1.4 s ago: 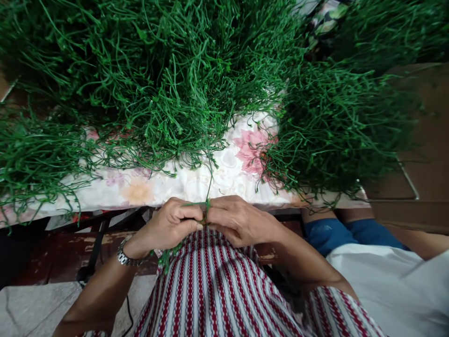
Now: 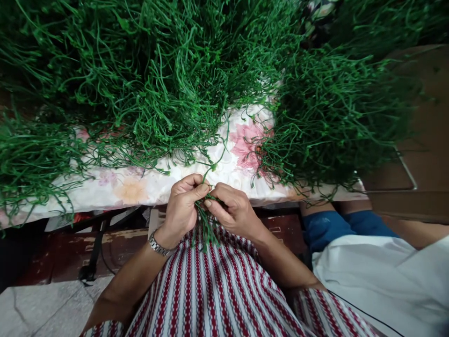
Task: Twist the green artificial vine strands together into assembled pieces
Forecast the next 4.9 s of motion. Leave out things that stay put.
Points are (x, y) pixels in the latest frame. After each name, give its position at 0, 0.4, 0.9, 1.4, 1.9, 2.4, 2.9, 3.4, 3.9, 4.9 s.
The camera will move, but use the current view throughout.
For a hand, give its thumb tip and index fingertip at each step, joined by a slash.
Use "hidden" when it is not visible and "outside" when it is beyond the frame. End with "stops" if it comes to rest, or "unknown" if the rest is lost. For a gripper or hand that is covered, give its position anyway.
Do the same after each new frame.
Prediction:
green artificial vine stem: (207, 195) (211, 195) (217, 188) (213, 191) (203, 191) (201, 195) (193, 188) (211, 188) (210, 186) (220, 192)
small bunch of green sprigs: hidden hidden hidden hidden hidden hidden (227, 193) (250, 184) hidden hidden
left hand: (212, 185)/(204, 190) (222, 185)/(211, 191) (220, 189)/(217, 196) (217, 195)/(214, 198) (211, 195)/(209, 200) (208, 196)/(205, 204) (200, 183)/(195, 187) (214, 180)/(211, 185) (215, 178)/(211, 183) (217, 195)/(225, 191)
right hand: (208, 200)/(214, 210) (214, 202)/(220, 216) (220, 198)/(221, 205) (219, 202)/(215, 206) (215, 207)/(214, 211) (213, 210)/(209, 214) (228, 194)/(226, 198) (245, 186)/(238, 175) (215, 200)/(212, 187) (224, 198)/(221, 196)

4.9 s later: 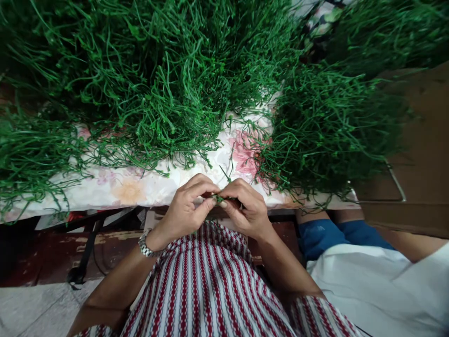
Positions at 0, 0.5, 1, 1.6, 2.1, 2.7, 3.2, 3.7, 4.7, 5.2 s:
green artificial vine stem: (218, 197) (221, 191) (220, 195) (222, 213) (219, 232) (207, 206) (208, 195) (202, 202) (214, 193) (210, 192)
small bunch of green sprigs: hidden (234, 199) (237, 199) hidden hidden (261, 190) (259, 190) (258, 189) (240, 200) (235, 198)
left hand: (215, 199)/(223, 196) (213, 198)/(221, 204) (211, 195)/(222, 201) (211, 220)/(207, 237) (212, 229)/(205, 246) (204, 207)/(204, 215) (199, 237)/(191, 255) (206, 171)/(211, 175) (207, 198)/(219, 193) (206, 191)/(211, 192)
right hand: (222, 202)/(220, 200) (222, 201)/(219, 193) (222, 214)/(223, 200) (225, 234)/(230, 232) (226, 244)/(230, 246) (257, 181)/(253, 185) (218, 252)/(227, 256) (254, 191)/(246, 201) (219, 200)/(215, 195) (215, 202)/(210, 189)

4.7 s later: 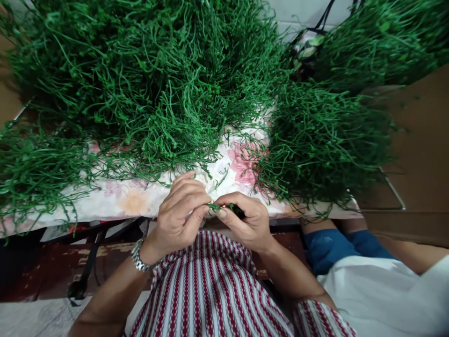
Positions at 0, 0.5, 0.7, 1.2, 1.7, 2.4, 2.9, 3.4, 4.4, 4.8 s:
green artificial vine stem: (212, 204) (208, 203) (210, 198) (208, 202) (206, 210) (194, 209) (202, 209) (171, 204) (214, 201) (204, 197)
small bunch of green sprigs: (236, 211) (231, 208) hidden hidden hidden (220, 209) hidden hidden hidden hidden
left hand: (205, 208)/(216, 204) (205, 202)/(209, 203) (202, 199)/(212, 193) (199, 205)/(206, 205) (202, 215)/(206, 217) (194, 211)/(195, 219) (198, 209)/(200, 219) (166, 233)/(182, 231) (204, 199)/(207, 193) (201, 209)/(200, 191)
right hand: (217, 210)/(213, 206) (213, 212)/(208, 200) (213, 204)/(209, 198) (212, 211)/(217, 208) (206, 220)/(210, 216) (208, 216)/(212, 215) (212, 211)/(204, 210) (295, 215)/(286, 218) (250, 197)/(243, 183) (214, 203)/(209, 199)

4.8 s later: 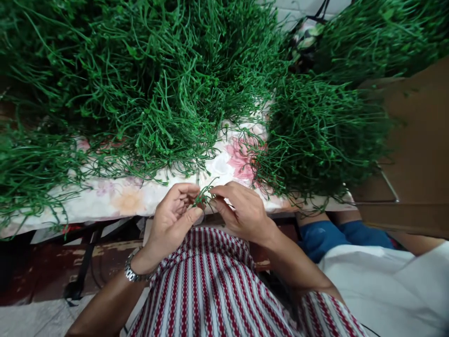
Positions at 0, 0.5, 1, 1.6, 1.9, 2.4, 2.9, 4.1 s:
green artificial vine stem: (203, 195) (201, 200) (198, 208) (198, 229) (191, 236) (201, 225) (200, 228) (196, 209)
left hand: (201, 207)/(199, 188) (193, 208)/(197, 207) (198, 211)/(201, 214) (198, 229)/(196, 238) (192, 233)/(193, 239) (196, 224)/(198, 229) (186, 235)/(194, 244) (197, 210)/(194, 214)
right hand: (214, 201)/(209, 196) (208, 205)/(205, 190) (201, 216)/(202, 213) (202, 234)/(205, 236) (214, 242)/(218, 248) (206, 235)/(204, 231) (202, 243)/(209, 245) (195, 221)/(199, 222)

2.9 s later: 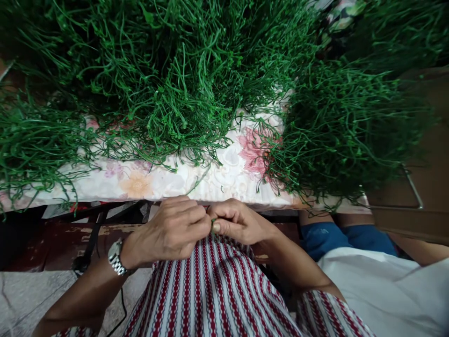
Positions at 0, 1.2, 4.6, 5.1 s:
green artificial vine stem: (210, 217) (208, 197) hidden hidden
left hand: (196, 223)/(204, 233) (209, 198)/(205, 203) unknown
right hand: (213, 232)/(219, 235) (207, 210)/(209, 211) (266, 128)/(267, 135) (282, 152)/(277, 145)

